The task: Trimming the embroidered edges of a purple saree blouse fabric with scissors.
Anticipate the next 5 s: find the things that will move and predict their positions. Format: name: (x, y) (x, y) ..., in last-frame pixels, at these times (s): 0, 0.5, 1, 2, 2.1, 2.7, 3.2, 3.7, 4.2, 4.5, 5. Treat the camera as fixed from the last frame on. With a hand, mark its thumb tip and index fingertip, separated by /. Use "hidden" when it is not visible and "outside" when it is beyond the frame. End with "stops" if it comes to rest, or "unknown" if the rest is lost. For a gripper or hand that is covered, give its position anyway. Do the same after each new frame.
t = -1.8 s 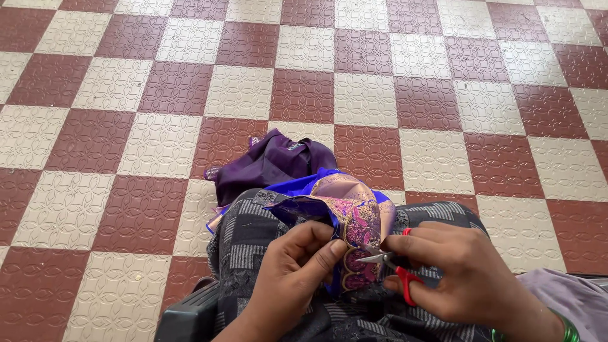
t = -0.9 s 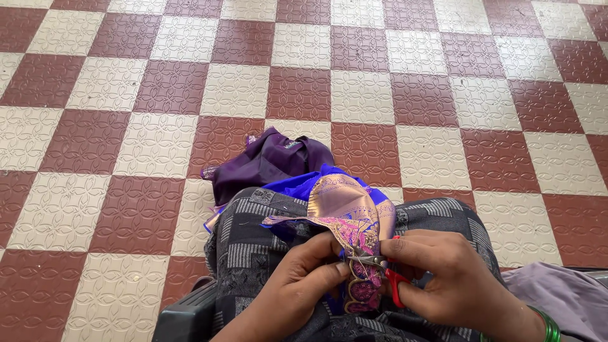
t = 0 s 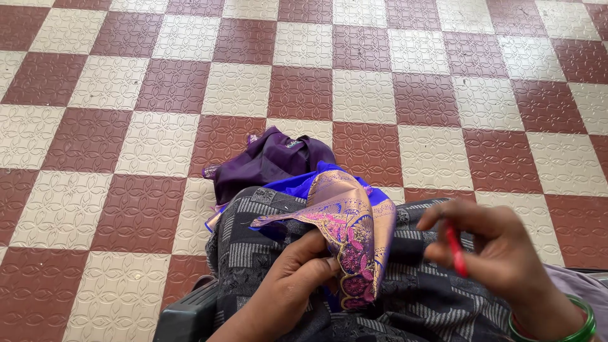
small red-handled scissors: (453, 242) (383, 270) (422, 248) (423, 222) (406, 246) (417, 223) (410, 229) (408, 253) (423, 221) (405, 238) (419, 226)
blue blouse with gold and pink embroidered border: (342, 219) (341, 216) (342, 217) (338, 217) (338, 217) (346, 213) (346, 214) (344, 211) (350, 208) (342, 208) (348, 206)
left hand: (333, 264)/(352, 250) (341, 269)/(365, 251) (341, 270)/(362, 253) (348, 263)/(358, 266) (349, 261)/(356, 263) (325, 238)/(336, 246) (361, 266)/(350, 256) (296, 215)/(290, 213) (341, 245)/(340, 237) (340, 253)/(330, 252) (309, 217)/(309, 224)
right hand: (440, 238)/(433, 215) (387, 286)/(379, 254) (403, 251)/(404, 226) (399, 231)/(398, 208) (382, 267)/(375, 223) (394, 245)/(402, 219) (389, 245)/(398, 220) (378, 266)/(397, 252) (391, 238)/(408, 222) (380, 253)/(397, 232) (387, 242)/(403, 225)

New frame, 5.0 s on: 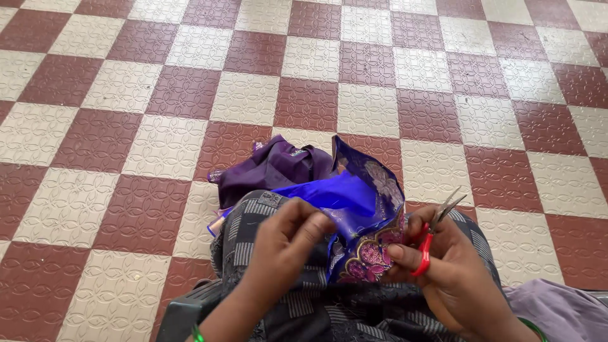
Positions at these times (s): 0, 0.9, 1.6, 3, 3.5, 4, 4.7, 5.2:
small red-handled scissors: (429, 233) (419, 232) (385, 289) (415, 257) (437, 261) (407, 279) (385, 273) (381, 281)
blue blouse with gold and pink embroidered border: (359, 211) (356, 211) (349, 214) (349, 209) (333, 207) (328, 213) stops
left hand: (321, 219)/(321, 226) (360, 268)/(372, 235) (350, 254)/(353, 222) (338, 239)/(342, 228) (356, 266)/(357, 244) (364, 272)/(362, 253) (350, 257)/(350, 253) (351, 264)/(346, 260)
right hand: (397, 248)/(412, 231) (397, 244)/(400, 229) (380, 317)/(381, 324) (392, 273)/(398, 235) (396, 268)/(406, 250) (380, 275)/(387, 261) (375, 304)/(387, 285) (369, 308)/(387, 293)

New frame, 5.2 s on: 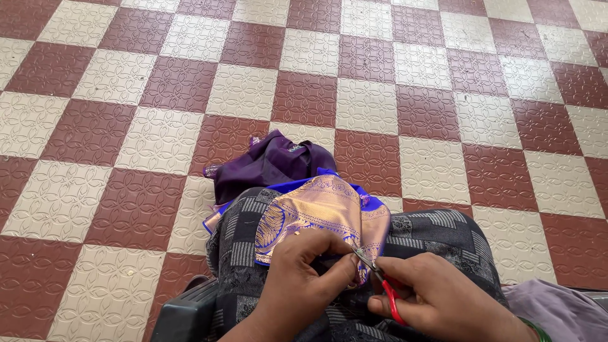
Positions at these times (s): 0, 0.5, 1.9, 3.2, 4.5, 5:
small red-handled scissors: (382, 279) (379, 279) (428, 226) (456, 216) (396, 292) (466, 228)
blue blouse with gold and pink embroidered border: (328, 211) (326, 211) (329, 210) (354, 202) (326, 205) (331, 212)
left hand: (353, 262)/(348, 259) (352, 262)/(349, 260) (355, 260)/(355, 246) (302, 222)/(315, 273) (304, 209)/(325, 195) (321, 221)/(339, 212)
right hand: (370, 307)/(387, 291) (364, 304)/(382, 293) (418, 234)/(398, 242) (428, 221)/(438, 202) (360, 269)/(376, 253) (433, 224)/(447, 209)

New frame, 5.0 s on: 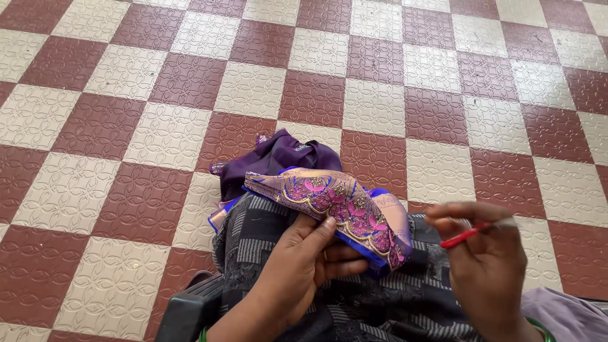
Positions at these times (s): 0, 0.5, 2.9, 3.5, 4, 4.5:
small red-handled scissors: (478, 230) (456, 223) hidden (398, 238) (368, 261) (382, 260)
blue blouse with gold and pink embroidered border: (340, 211) (339, 216) (329, 195) (343, 191) (358, 216) (359, 219)
left hand: (330, 220)/(348, 211) (339, 246)/(346, 220) (301, 184)/(307, 169) (325, 196)/(339, 181) (360, 247)/(364, 236) (358, 249)/(363, 236)
right hand: (443, 225)/(458, 210) (425, 235)/(447, 197) unknown

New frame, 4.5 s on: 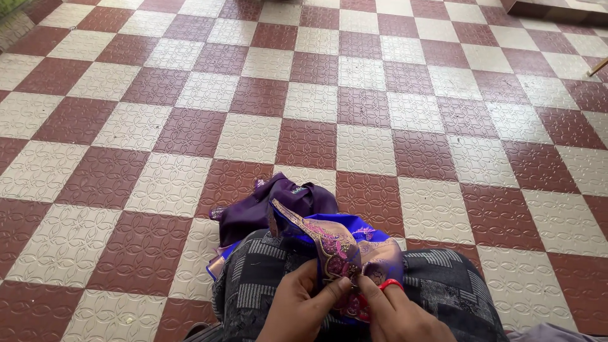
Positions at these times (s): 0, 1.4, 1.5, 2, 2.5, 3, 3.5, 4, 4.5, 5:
small red-handled scissors: (371, 293) (384, 287) (380, 289) (382, 292) (417, 278) (384, 294) (387, 277) (381, 293) (420, 265) (400, 286)
left hand: (344, 282)/(349, 268) (313, 256)/(334, 243) (315, 257)/(334, 244) (334, 272)/(350, 265) (329, 265)/(347, 262) (328, 265)/(342, 271) (335, 268)/(349, 274) (333, 267)/(343, 276) (331, 263)/(344, 271) (313, 254)/(328, 252)
right hand: (374, 313)/(367, 273) (395, 311)/(392, 273) (392, 315)/(387, 277) (396, 319)/(388, 281) (411, 296)/(413, 267) (399, 320)/(391, 279) (395, 299)/(392, 269) (388, 320)/(380, 287) (416, 287)/(421, 259) outside/(333, 324)

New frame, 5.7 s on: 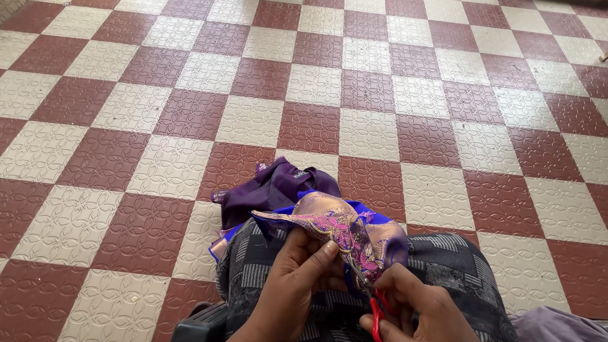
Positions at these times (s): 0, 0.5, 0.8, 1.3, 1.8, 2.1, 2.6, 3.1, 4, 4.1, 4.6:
small red-handled scissors: (373, 302) (424, 243) (378, 296) (374, 297) (464, 223) (459, 250) (415, 266) (396, 285) (438, 243) (434, 271) (388, 302)
blue blouse with gold and pink embroidered border: (347, 233) (344, 233) (344, 233) (344, 234) (345, 237) (350, 241) (354, 244) (355, 250) (359, 253) (355, 252) (356, 248)
left hand: (329, 245)/(336, 233) (321, 242)/(330, 227) (321, 244)/(331, 226) (327, 248)/(335, 229) (323, 247)/(335, 229) (323, 259)/(343, 232) (336, 253)/(356, 260) (336, 262)/(349, 283) (344, 273)/(348, 300) (341, 265)/(352, 282) (341, 256)/(351, 278)
right hand: (367, 320)/(377, 292) (410, 270)/(406, 256) (378, 319)/(381, 296) (370, 319)/(377, 296) (454, 231)/(435, 223) (460, 263)/(430, 236) (414, 277)/(415, 244) (414, 309)/(401, 272) (442, 273)/(438, 237) (444, 289)/(434, 249) (404, 322)/(393, 287)

